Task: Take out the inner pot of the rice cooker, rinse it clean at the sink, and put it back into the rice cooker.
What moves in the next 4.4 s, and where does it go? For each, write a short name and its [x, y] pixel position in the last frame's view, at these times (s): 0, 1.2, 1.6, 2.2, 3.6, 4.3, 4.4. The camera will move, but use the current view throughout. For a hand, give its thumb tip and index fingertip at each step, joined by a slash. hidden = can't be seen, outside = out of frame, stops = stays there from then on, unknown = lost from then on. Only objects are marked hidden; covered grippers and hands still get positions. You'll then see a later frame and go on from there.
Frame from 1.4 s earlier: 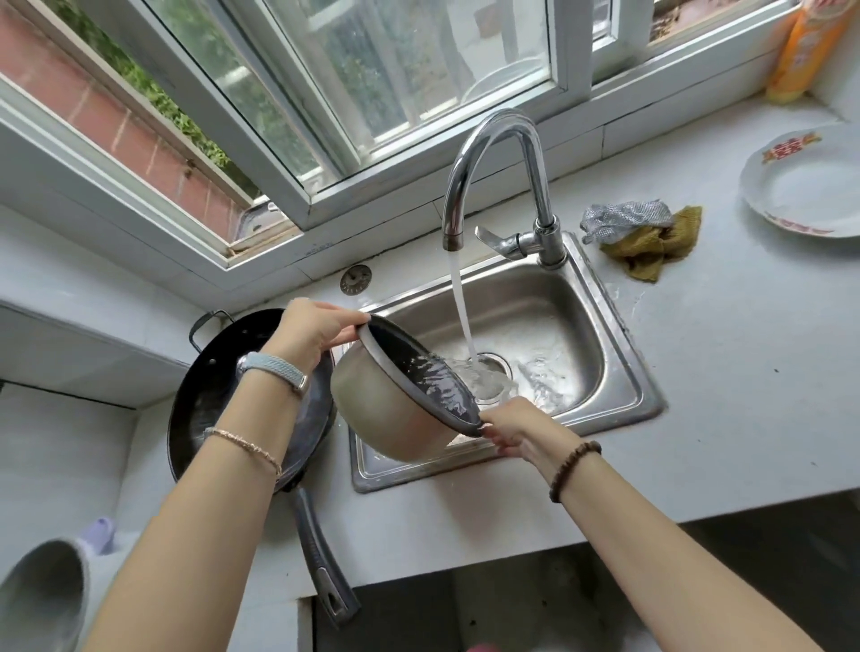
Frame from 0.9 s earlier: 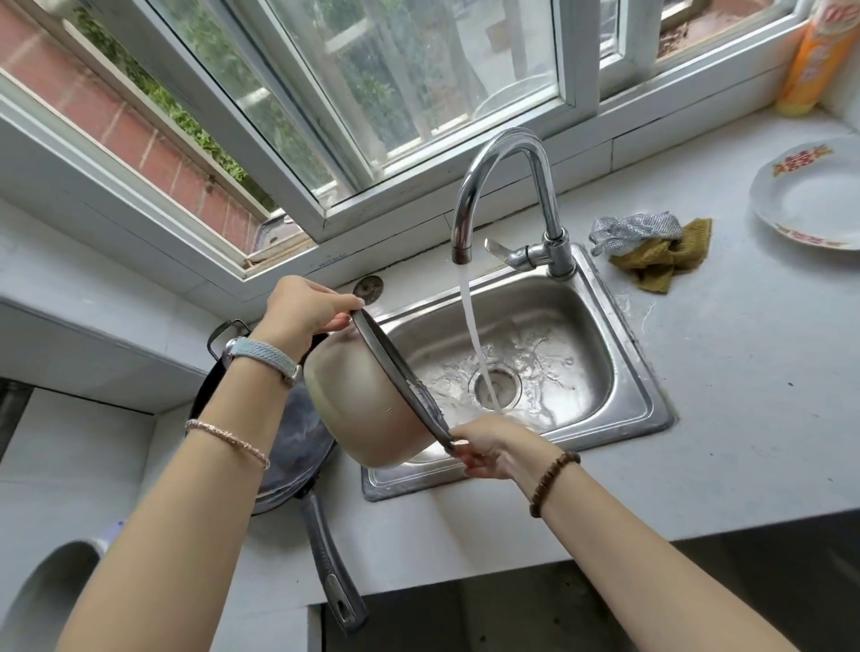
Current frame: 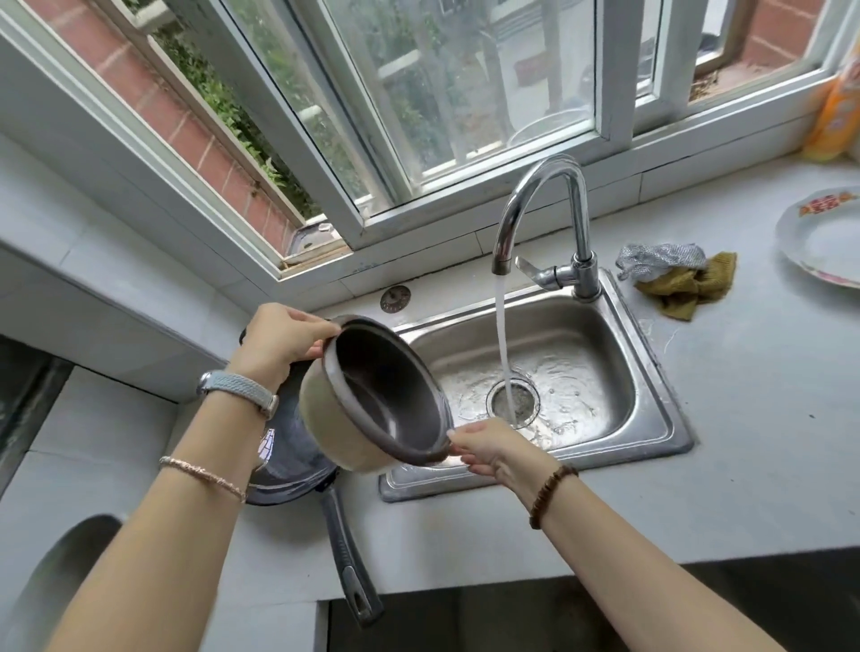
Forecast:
rice cooker inner pot: [375, 394] [458, 397] [478, 395] [515, 383] [500, 356] [463, 354] [464, 353]
left hand: [338, 330]/[331, 330] [392, 439]/[374, 443] [414, 428]/[399, 433] [450, 409]/[437, 410] [439, 389]/[428, 392] [405, 403]/[402, 400] [404, 403]/[402, 399]
right hand: [448, 435]/[451, 441] [532, 421]/[538, 416] [576, 407]/[554, 417] [592, 394]/[584, 411] [572, 370]/[565, 380] [533, 370]/[530, 370] [532, 371]/[528, 370]

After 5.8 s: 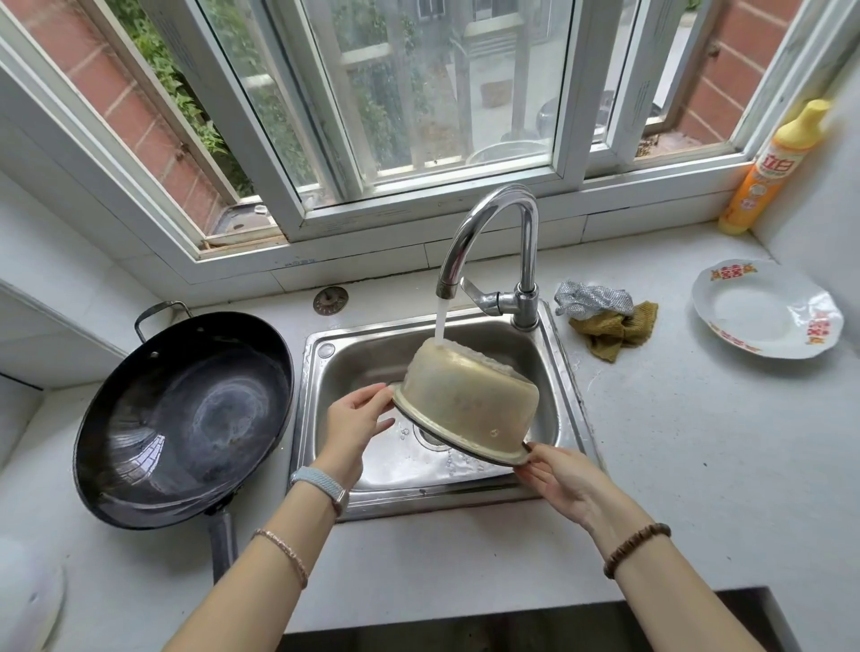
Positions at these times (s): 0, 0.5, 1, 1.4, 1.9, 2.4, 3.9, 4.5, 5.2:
rice cooker inner pot: [466, 402] [474, 402] [432, 403] [401, 396] [393, 395] [411, 419] [445, 373] [410, 371] [400, 398]
left hand: [393, 388]/[388, 388] [401, 385]/[393, 382] [357, 431]/[362, 425] [338, 449]/[348, 438] [335, 453]/[346, 440] [347, 454]/[351, 439] [371, 386]/[382, 397] [340, 416]/[351, 422] [339, 416]/[344, 422]
right hand: [519, 463]/[512, 447] [524, 463]/[520, 448] [496, 434]/[501, 418] [462, 401]/[462, 386] [455, 393]/[469, 373] [478, 447]/[483, 414] [510, 398]/[507, 405] [491, 381]/[480, 380] [465, 391]/[462, 368]

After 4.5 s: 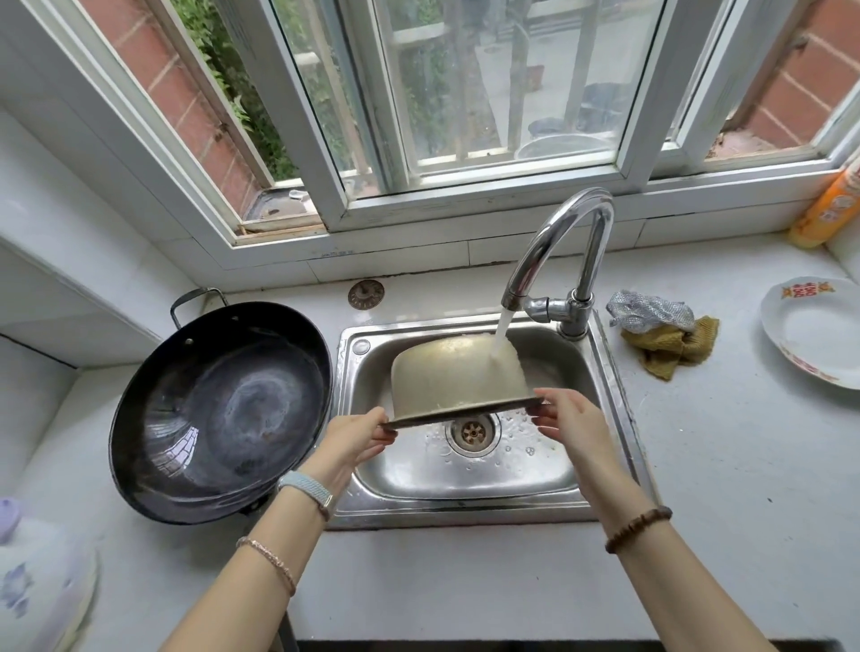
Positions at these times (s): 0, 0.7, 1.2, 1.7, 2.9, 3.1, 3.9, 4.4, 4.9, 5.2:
rice cooker inner pot: [460, 382] [446, 408] [462, 414] [469, 421] [486, 424] [486, 424] [486, 424] [486, 424] [470, 422] [470, 421]
chrome faucet lever: [532, 307] [532, 307] [532, 307] [532, 307] [532, 300] [522, 291] [539, 279] [539, 302] stops
left hand: [382, 422]/[392, 429] [380, 422]/[385, 428] [404, 397]/[402, 415] [414, 414]/[414, 420] [423, 396]/[422, 363] [428, 402]/[427, 368] [424, 408]/[422, 375] [412, 414]/[412, 393] [411, 435]/[403, 430] [421, 438]/[408, 431]
right hand: [547, 398]/[534, 396] [514, 405]/[510, 379] [528, 407]/[521, 396] [520, 403]/[527, 395] [543, 338]/[529, 308] [528, 323]/[509, 289] [539, 307]/[523, 279] [547, 355]/[536, 330] [532, 417]/[536, 406] [528, 413]/[529, 412]

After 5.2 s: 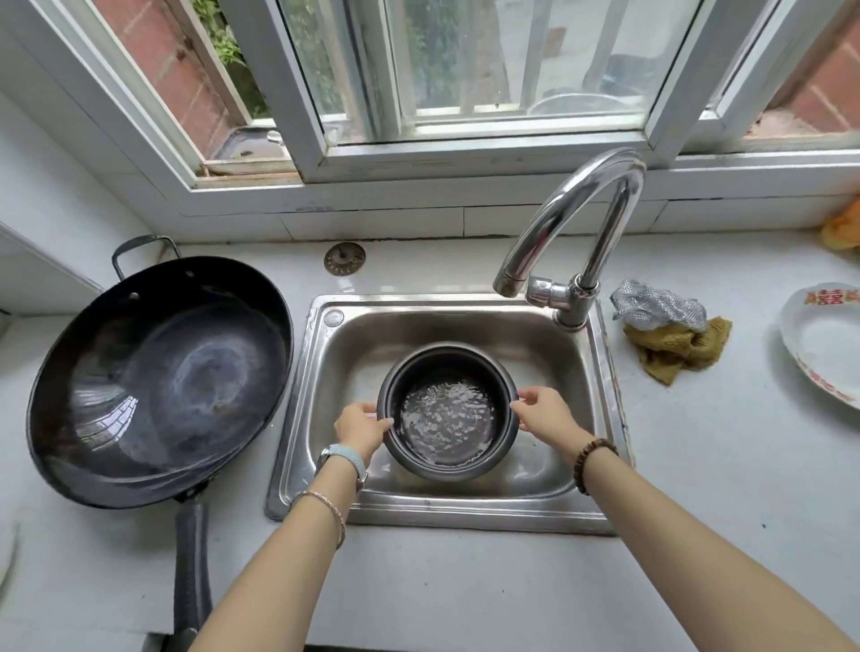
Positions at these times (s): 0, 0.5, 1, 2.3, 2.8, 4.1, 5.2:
rice cooker inner pot: [447, 411] [440, 398] [389, 383] [325, 329] [203, 308] [127, 265] [198, 276]
left hand: [392, 425]/[378, 415] [377, 406]/[365, 389] [312, 403]/[292, 384] [234, 398]/[208, 393] [112, 403]/[66, 409] [56, 405]/outside [96, 388]/[45, 404]
right hand: [512, 408]/[513, 405] [511, 400]/[506, 397] [485, 374]/[492, 367] [468, 347]/[470, 327] [438, 330]/[458, 302] [541, 318]/[580, 290] [537, 315]/[566, 340]

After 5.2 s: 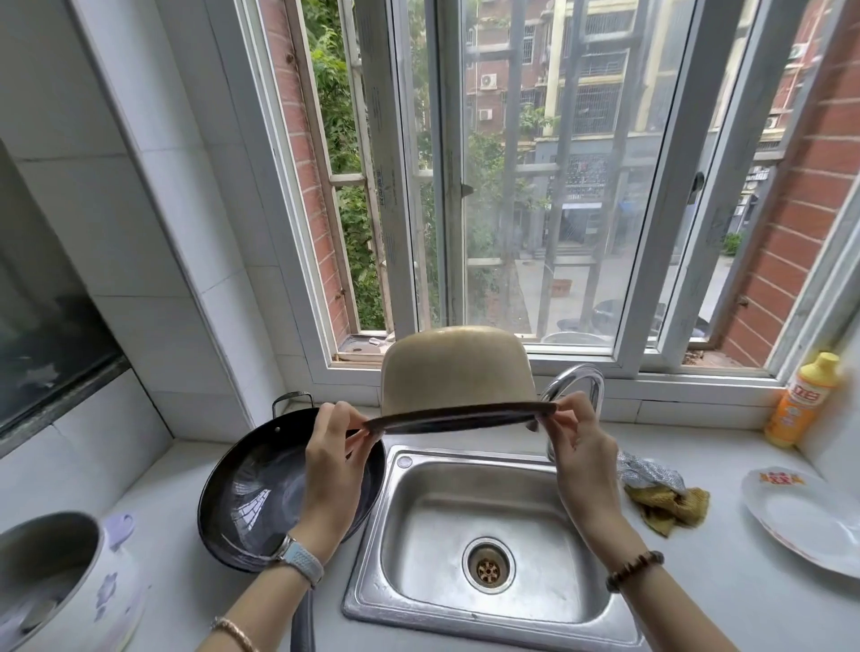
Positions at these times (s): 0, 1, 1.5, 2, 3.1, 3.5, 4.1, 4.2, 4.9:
rice cooker inner pot: [458, 379] [447, 419] [424, 492] [243, 610] outside outside outside outside outside
left hand: [374, 428]/[363, 429] [374, 440]/[367, 422] [339, 494]/[339, 482] [127, 634]/[139, 611] outside outside outside outside outside
right hand: [539, 412]/[550, 421] [518, 408]/[523, 402] [490, 438]/[485, 444] [351, 500]/[345, 502] [51, 484]/[31, 495] [61, 486]/[40, 501] [81, 500]/[73, 516] [84, 501]/[77, 518] [51, 533]/[60, 514]

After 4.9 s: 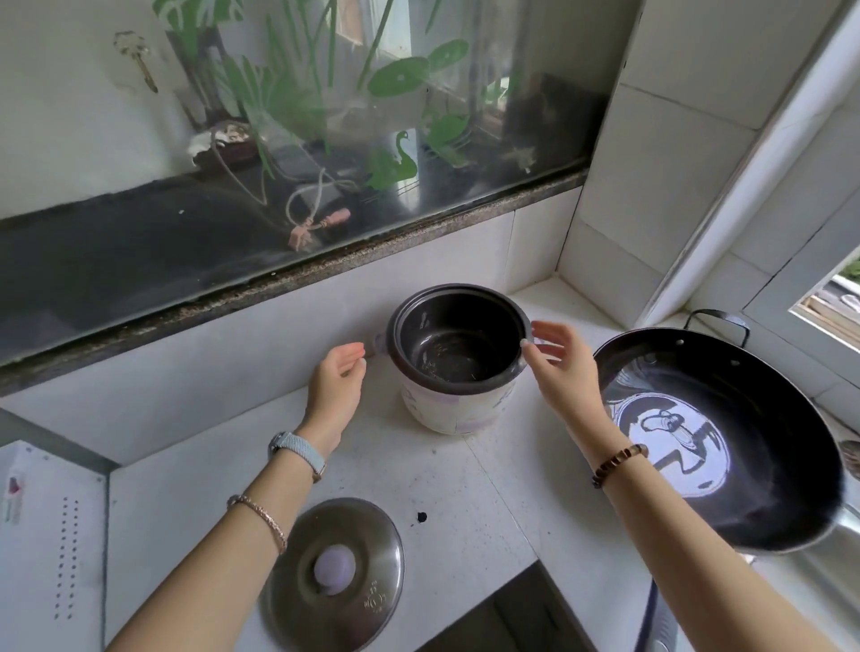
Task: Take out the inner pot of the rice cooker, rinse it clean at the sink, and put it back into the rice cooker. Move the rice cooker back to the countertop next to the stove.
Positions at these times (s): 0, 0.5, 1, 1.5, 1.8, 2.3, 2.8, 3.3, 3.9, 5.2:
rice cooker inner pot: [460, 339] [460, 339] [460, 339] [460, 339] [460, 339] [460, 339] [460, 339] [460, 339] [460, 339] [463, 388]
metal lid with purple knob: [335, 573] [335, 573] [328, 577] [317, 550] [363, 416] [459, 330] [453, 332] [451, 330] [459, 330] [463, 339]
left hand: [359, 361]/[361, 345] [241, 554]/[252, 528] [204, 629]/[213, 600] [221, 584]/[230, 555] [252, 500]/[261, 474] [347, 400]/[361, 384] [351, 392]/[364, 376] [356, 389]/[367, 375] [356, 348]/[362, 342] [370, 328]/[376, 370]
right hand: [526, 341]/[533, 327] [347, 534]/[351, 501] [320, 572]/[315, 549] [315, 536]/[310, 499] [365, 411]/[367, 363] [466, 309]/[466, 280] [459, 315]/[459, 287] [460, 316]/[459, 289] [513, 296]/[514, 295] [548, 330]/[541, 375]

